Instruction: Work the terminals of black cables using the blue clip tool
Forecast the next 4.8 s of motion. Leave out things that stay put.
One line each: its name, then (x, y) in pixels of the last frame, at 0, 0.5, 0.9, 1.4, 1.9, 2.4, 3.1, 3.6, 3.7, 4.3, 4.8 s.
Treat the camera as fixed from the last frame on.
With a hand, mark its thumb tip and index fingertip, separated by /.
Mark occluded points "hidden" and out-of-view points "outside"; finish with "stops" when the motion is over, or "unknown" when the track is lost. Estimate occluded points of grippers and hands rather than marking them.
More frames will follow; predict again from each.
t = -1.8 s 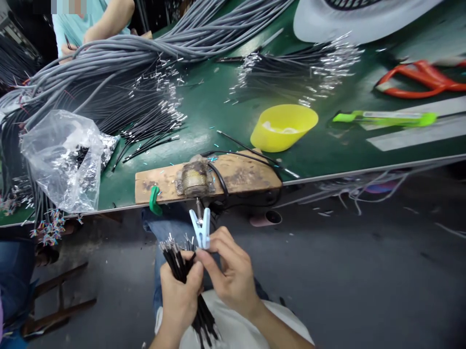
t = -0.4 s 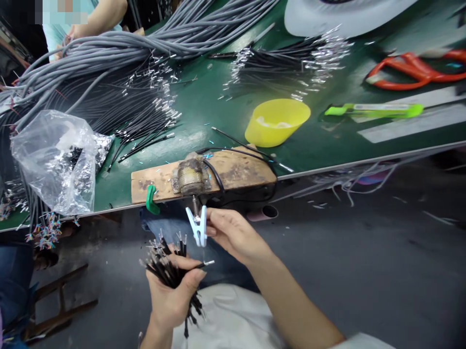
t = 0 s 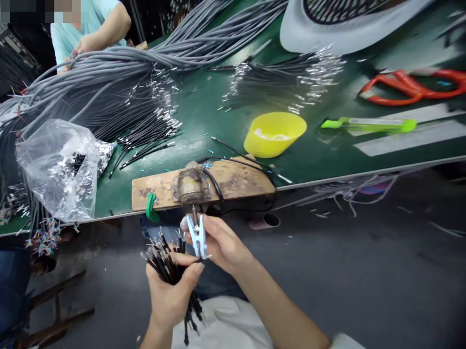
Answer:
bundle of black cables: (175, 277) (173, 294) (170, 298) (187, 310) (187, 310) (185, 302) (170, 273) (174, 286) (172, 287) (190, 295) (198, 305)
left hand: (197, 263)/(196, 264) (191, 278)/(192, 279) (184, 271)/(188, 270) (207, 290)/(203, 298) (194, 283)/(196, 293) (197, 279)/(199, 288) (199, 265)/(196, 267) (203, 279)/(196, 280) (201, 277)/(198, 272) (202, 283)/(208, 280) (212, 298)/(211, 285)
right hand: (200, 219)/(186, 227) (210, 247)/(198, 253) (208, 265)/(207, 272) (198, 275)/(203, 295) (204, 272)/(196, 271) (203, 271)/(198, 274) (192, 218)/(189, 236) (215, 230)/(210, 240) (213, 243)/(215, 254) (186, 281)/(187, 281) (196, 286)/(204, 296)

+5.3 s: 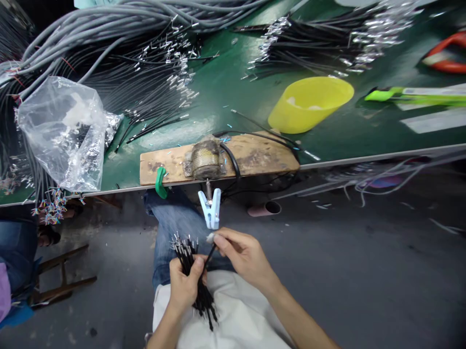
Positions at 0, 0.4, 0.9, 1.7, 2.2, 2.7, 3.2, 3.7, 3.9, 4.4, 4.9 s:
bundle of black cables: (194, 274) (190, 265) (187, 261) (185, 251) (179, 242) (181, 254) (185, 262) (188, 262) (193, 265) (193, 267) (189, 264)
left hand: (201, 254)/(208, 262) (209, 242)/(204, 250) (201, 243)/(203, 256) (210, 249)/(202, 246) (209, 236)/(200, 236) (208, 248)/(201, 250) (203, 240)/(205, 231) (206, 244)/(203, 248) (205, 241)/(203, 250) (203, 242)/(206, 257) (210, 248)/(212, 254)
right hand: (210, 236)/(206, 248) (208, 230)/(210, 245) (213, 233)/(206, 233) (219, 238)/(201, 235) (214, 186)/(197, 201) (223, 211)/(211, 216) (207, 238)/(203, 234) (210, 227)/(221, 245) (208, 226)/(214, 244) (212, 233)/(208, 240) (219, 239)/(209, 244)

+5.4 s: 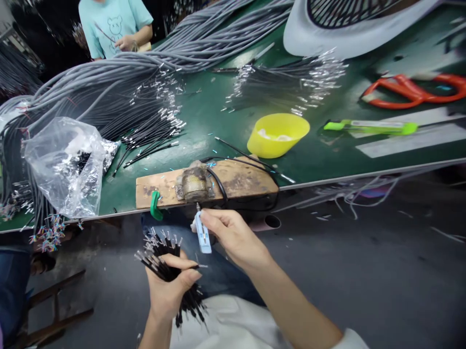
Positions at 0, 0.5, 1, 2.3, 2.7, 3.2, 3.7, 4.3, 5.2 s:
bundle of black cables: (173, 275) (180, 271) (194, 294) (186, 292) (179, 288) (191, 295) (191, 297) (191, 293) (180, 277)
left hand: (196, 264)/(189, 264) (206, 265)/(203, 268) (212, 273)/(212, 284) (198, 268)/(195, 272) (203, 273)/(201, 275) (199, 267)/(199, 276) (195, 265)/(196, 275) (198, 265)/(197, 277) (209, 277)/(201, 276)
right hand: (199, 212)/(206, 234) (223, 207)/(206, 225) (197, 261)/(198, 274) (211, 256)/(210, 264) (203, 258)/(202, 246) (208, 258)/(208, 250) (204, 260)/(206, 248) (205, 253)/(205, 263) (211, 259)/(209, 267)

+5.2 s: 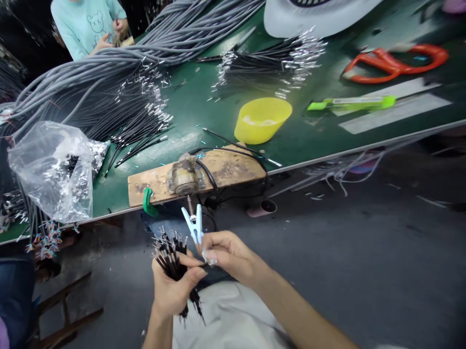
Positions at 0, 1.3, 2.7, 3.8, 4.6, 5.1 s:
bundle of black cables: (177, 272) (189, 287) (179, 275) (187, 285) (188, 290) (186, 285)
left hand: (205, 269)/(198, 269) (206, 260)/(207, 276) (205, 264)/(195, 265) (206, 265)/(217, 280) (191, 256)/(197, 275) (205, 263)/(208, 270)
right hand: (204, 251)/(204, 260) (190, 253)/(193, 261) (196, 236)/(197, 241) (194, 256)/(204, 261) (200, 257)/(197, 256) (207, 255)/(204, 260)

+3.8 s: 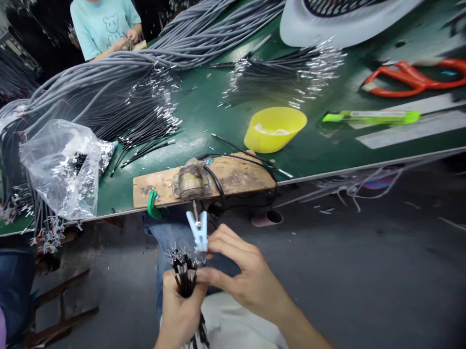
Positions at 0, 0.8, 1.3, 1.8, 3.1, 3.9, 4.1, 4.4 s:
bundle of black cables: (188, 291) (189, 296) (187, 291) (171, 283) (173, 275) (177, 285) (182, 290) (179, 279)
left hand: (208, 273)/(220, 289) (193, 262)/(199, 282) (208, 270)/(210, 278) (197, 262)/(196, 267) (207, 269)/(196, 271) (201, 272)/(202, 277) (200, 269)/(203, 285) (206, 272)/(207, 280)
right hand: (198, 263)/(207, 268) (204, 264)/(200, 263) (211, 263)/(207, 267) (216, 236)/(216, 241) (201, 210)/(184, 217) (222, 241)/(215, 243) (213, 272)/(203, 260) (210, 259)/(206, 274)

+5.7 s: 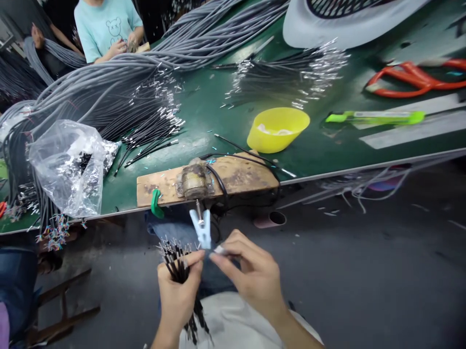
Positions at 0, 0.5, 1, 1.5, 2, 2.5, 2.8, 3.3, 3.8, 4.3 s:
bundle of black cables: (183, 285) (189, 280) (189, 287) (190, 294) (189, 290) (178, 279) (179, 282) (183, 290) (175, 276) (181, 271)
left hand: (202, 262)/(205, 257) (211, 274)/(203, 276) unknown
right hand: (208, 254)/(214, 260) (205, 261)/(213, 276) unknown

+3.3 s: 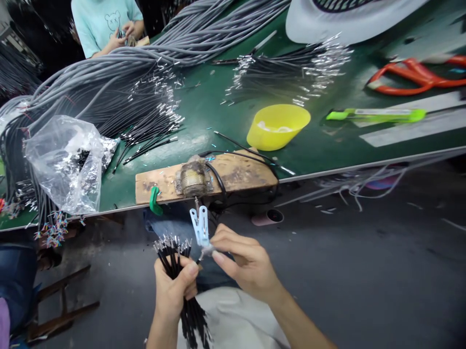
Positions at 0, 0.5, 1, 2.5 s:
bundle of black cables: (181, 285) (173, 272) (179, 267) (189, 287)
left hand: (193, 255)/(191, 271) (198, 263)/(193, 264) (202, 255)/(200, 257) (199, 262)/(206, 276)
right hand: (206, 255)/(205, 260) (205, 209)/(191, 225) (213, 204)/(193, 217) (207, 248)/(207, 258)

